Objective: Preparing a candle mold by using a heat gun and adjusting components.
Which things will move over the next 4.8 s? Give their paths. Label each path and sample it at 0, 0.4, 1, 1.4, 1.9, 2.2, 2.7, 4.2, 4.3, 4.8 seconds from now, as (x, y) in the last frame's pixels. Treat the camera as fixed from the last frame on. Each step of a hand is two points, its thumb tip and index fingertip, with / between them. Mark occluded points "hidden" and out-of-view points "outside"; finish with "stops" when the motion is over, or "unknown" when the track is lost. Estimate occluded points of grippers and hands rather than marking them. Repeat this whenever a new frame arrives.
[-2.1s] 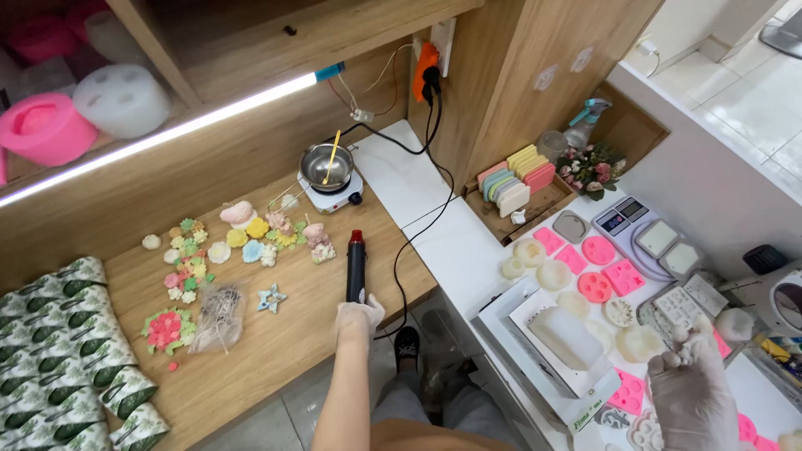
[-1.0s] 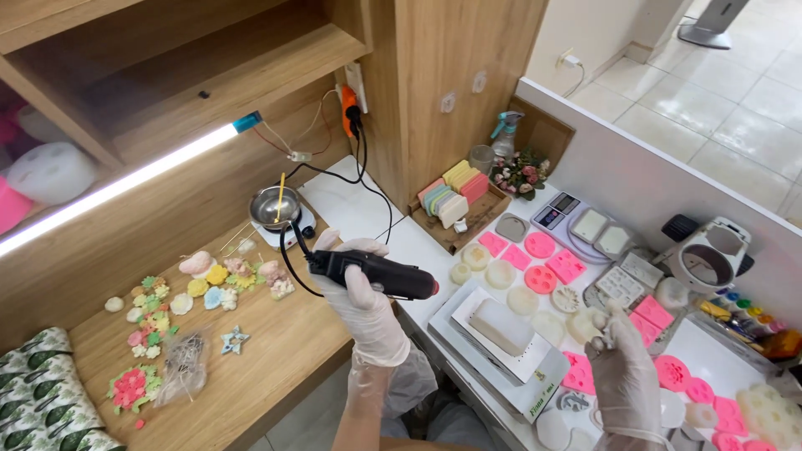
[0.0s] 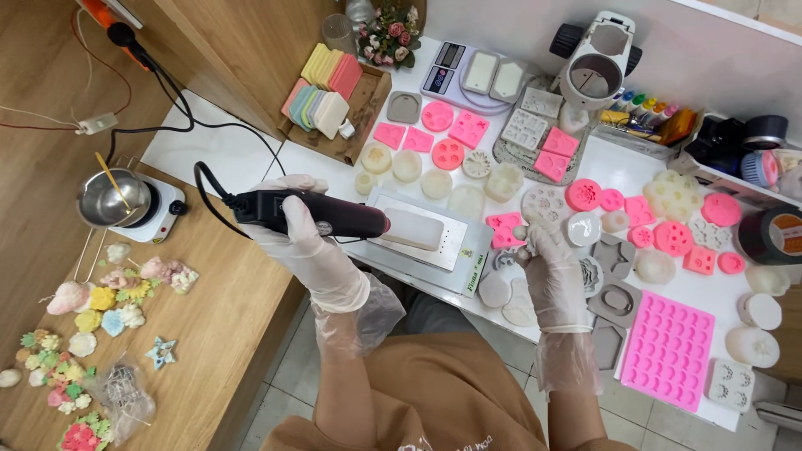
black heat gun with red nozzle: (313, 213) (325, 215) (337, 195) (360, 159) (400, 151) (411, 147) (410, 140) (413, 144) (416, 142) (420, 144)
small crumpled off-white wad: (521, 232) (505, 231) (495, 234) (497, 233) (501, 231) stops
left hand: (297, 202)/(283, 185) (313, 205)/(294, 184) (322, 179)/(312, 165) (370, 140)/(350, 124) (429, 137)/(415, 114) (437, 132)/(425, 114) (440, 128)/(427, 109) (441, 131)/(429, 117) (445, 128)/(433, 115) (452, 131)/(438, 118)
right hand: (539, 229)/(529, 213) (522, 227)/(511, 211) (510, 229)/(502, 214) (511, 231)/(502, 219) (514, 231)/(508, 219) (515, 229)/(509, 217) (518, 225)/(513, 212) stops

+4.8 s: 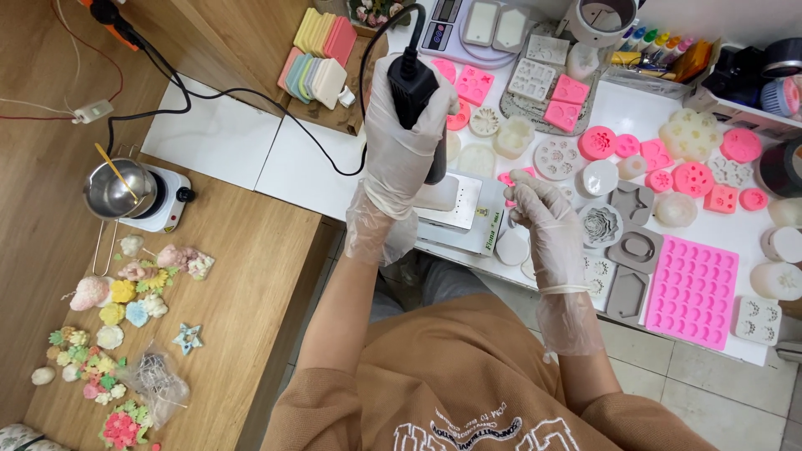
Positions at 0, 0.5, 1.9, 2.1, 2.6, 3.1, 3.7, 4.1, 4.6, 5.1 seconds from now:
black heat gun with red nozzle: (415, 109) (427, 112) (453, 106) (463, 111) (470, 110) (470, 111) (468, 114) (459, 111) (443, 107) (416, 103)
left hand: (449, 92)/(432, 79) (458, 98)/(443, 83) (486, 100)/(469, 81) (494, 104)/(477, 89) (505, 105)/(483, 87) (504, 106)/(482, 86) (501, 110)/(479, 92) (494, 105)/(472, 85) (479, 100)/(457, 77) (445, 79)/(427, 62)

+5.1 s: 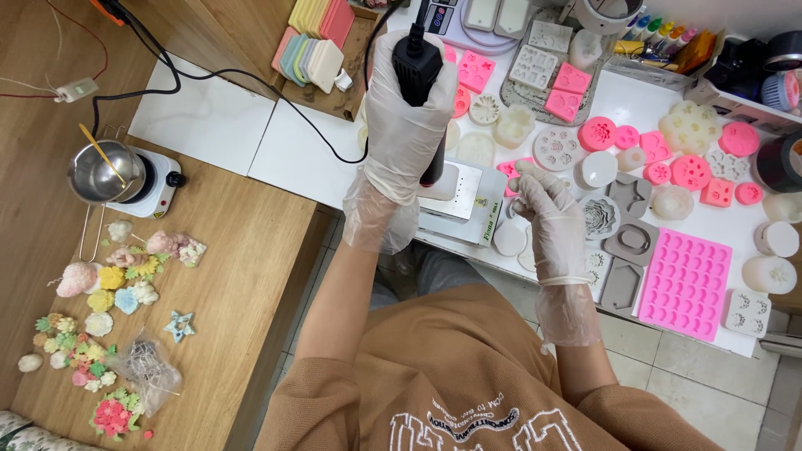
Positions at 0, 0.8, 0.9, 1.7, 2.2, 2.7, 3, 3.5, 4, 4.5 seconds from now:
black heat gun with red nozzle: (419, 88) (373, 80) (362, 76) (353, 76) (386, 75) (437, 71) (429, 67) (443, 69) (407, 94) (367, 114)
left hand: (450, 63)/(432, 44) (403, 52)/(385, 39) (393, 47)/(374, 35) (377, 45)/(359, 35) (421, 48)/(402, 37) (470, 54)/(439, 29) (469, 53)/(439, 32) (480, 55)/(451, 25) (441, 72)/(418, 54) (399, 90)/(376, 79)

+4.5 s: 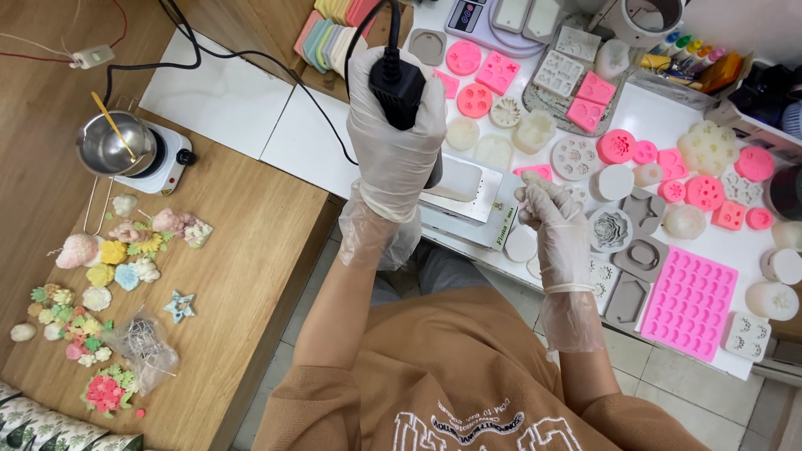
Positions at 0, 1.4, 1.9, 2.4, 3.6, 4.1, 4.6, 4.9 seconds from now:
black heat gun with red nozzle: (400, 103) (219, 202) (212, 202) (246, 244) (267, 255) stops
small crumpled off-white wad: (520, 193) (514, 186) (511, 187) (520, 190) (460, 170) (434, 191) (448, 161) (481, 159)
left hand: (436, 80)/(414, 67) (239, 186)/(207, 190) (240, 185)/(201, 190) (301, 207)/(266, 196) (318, 254)/(300, 232) (458, 214)/(419, 149) (469, 208)/(445, 167) (470, 209)/(453, 176)
right hand: (533, 188)/(525, 177) (524, 176)/(520, 168) (521, 177)/(517, 170) (530, 178)/(525, 170) (460, 187)/(462, 167) (437, 194)/(441, 182) (451, 164)/(458, 156) (480, 169)/(488, 159)

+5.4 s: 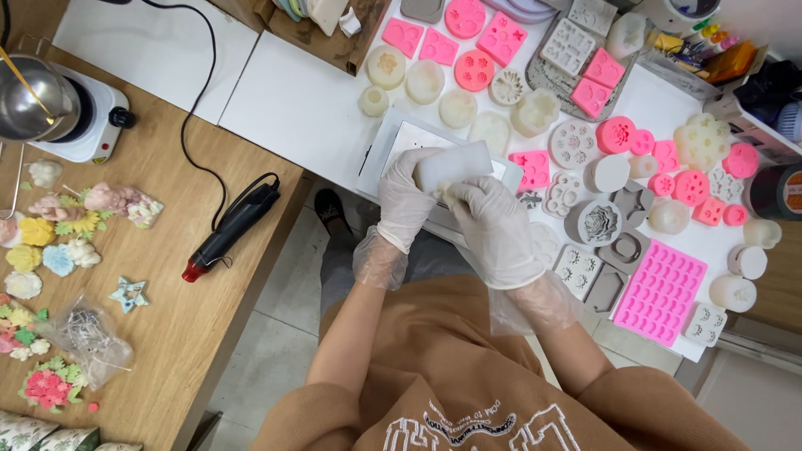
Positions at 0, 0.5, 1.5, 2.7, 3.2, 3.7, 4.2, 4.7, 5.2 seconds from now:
small crumpled off-white wad: (449, 194) (492, 231) hidden (477, 197) (453, 170) (453, 153) (454, 202) (484, 179) (459, 143)
left hand: (446, 181)/(440, 153) (466, 189)/(444, 152) (456, 184)/(460, 153) (472, 190)/(447, 145) (463, 186)/(456, 157) (451, 183)/(445, 154) (465, 183)/(452, 150) (474, 180)/(448, 142) (474, 180)/(451, 139)
right hand: (446, 206)/(446, 196) (502, 236)/(498, 228) (431, 200)/(425, 180) (473, 203)/(480, 185) (461, 198)/(455, 173) (453, 170)/(456, 157) (456, 211)/(456, 199) (511, 195)/(491, 174) (461, 156)/(463, 144)

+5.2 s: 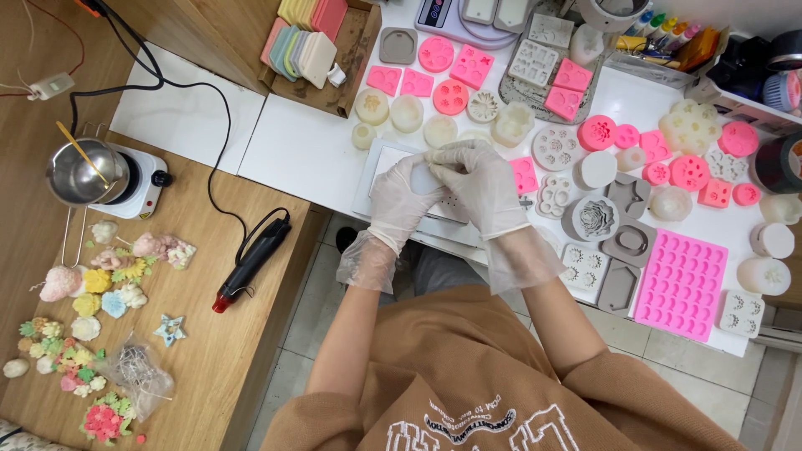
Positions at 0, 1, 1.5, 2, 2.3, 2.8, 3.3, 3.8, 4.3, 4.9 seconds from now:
small crumpled off-white wad: (432, 158) (440, 153) (439, 147) (471, 145) (462, 151) (451, 163) (444, 167) (444, 152) (457, 128) (461, 151)
right hand: (436, 169)/(438, 159) (442, 161)/(444, 153) (441, 161)/(442, 153) (485, 147)/(484, 134) (468, 163)/(463, 154) (449, 188)/(449, 162) (449, 180)/(454, 165) (447, 173)/(449, 154) (449, 141)/(455, 132) (450, 154)/(459, 150)

